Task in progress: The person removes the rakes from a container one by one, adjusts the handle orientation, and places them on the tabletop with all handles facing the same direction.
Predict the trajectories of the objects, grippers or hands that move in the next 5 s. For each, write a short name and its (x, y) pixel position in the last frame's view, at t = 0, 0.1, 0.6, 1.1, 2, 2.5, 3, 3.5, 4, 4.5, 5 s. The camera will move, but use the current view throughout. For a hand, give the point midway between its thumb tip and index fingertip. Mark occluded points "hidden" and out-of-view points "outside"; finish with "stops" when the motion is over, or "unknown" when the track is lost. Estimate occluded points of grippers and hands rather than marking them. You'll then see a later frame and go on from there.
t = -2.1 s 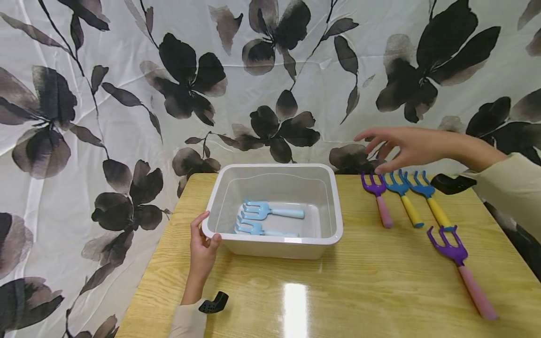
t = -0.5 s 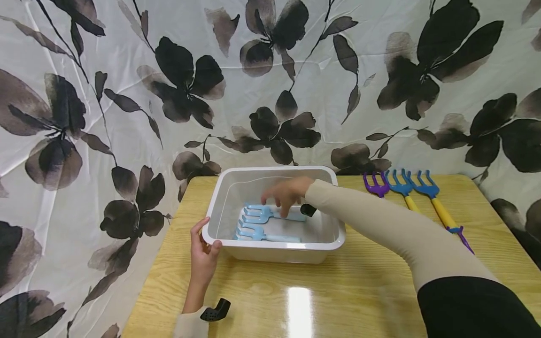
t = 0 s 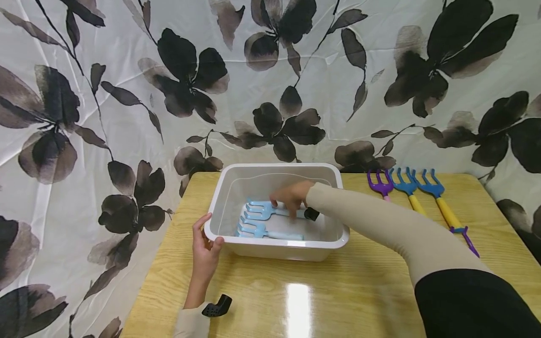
light blue toy rake: (276, 211) (276, 211) (275, 210) (274, 210) (273, 195) (309, 161) (365, 153) (403, 178) (431, 212) (443, 241) (444, 258)
right hand: (290, 214) (292, 215) (290, 214) (288, 212) (289, 197) (325, 170) (380, 165) (417, 189) (444, 225) (454, 254) (455, 270)

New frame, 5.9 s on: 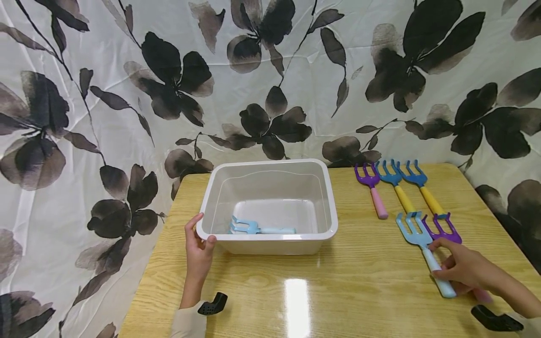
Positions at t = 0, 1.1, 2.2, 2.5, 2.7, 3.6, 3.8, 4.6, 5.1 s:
right hand: (436, 262) (419, 191) (326, 150) (298, 159) (282, 169) (267, 222) (268, 227) (276, 235) (282, 233)

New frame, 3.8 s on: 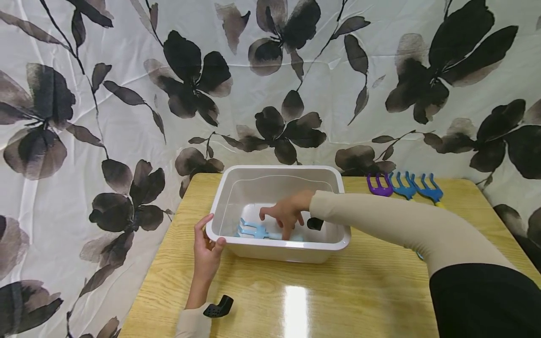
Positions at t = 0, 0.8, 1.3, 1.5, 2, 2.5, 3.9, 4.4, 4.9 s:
light blue toy rake: (270, 236) (271, 235) (270, 235) (270, 234) (268, 232) (268, 230) (323, 167) (369, 169) (396, 201)
right hand: (277, 231) (284, 240) (290, 238) (290, 236) (286, 234) (284, 232) (339, 177) (384, 181) (410, 213)

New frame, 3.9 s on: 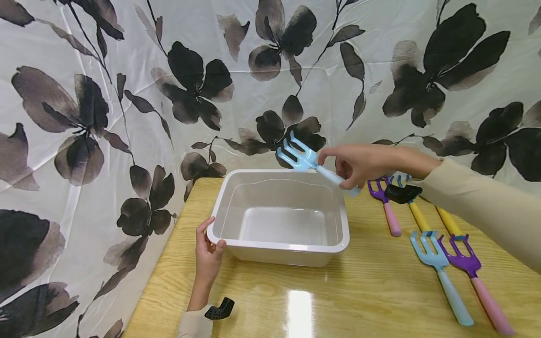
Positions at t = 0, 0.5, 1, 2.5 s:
light blue toy rake: (320, 169) (364, 171) (393, 203) hidden
right hand: (336, 179) (380, 183) (407, 215) unknown

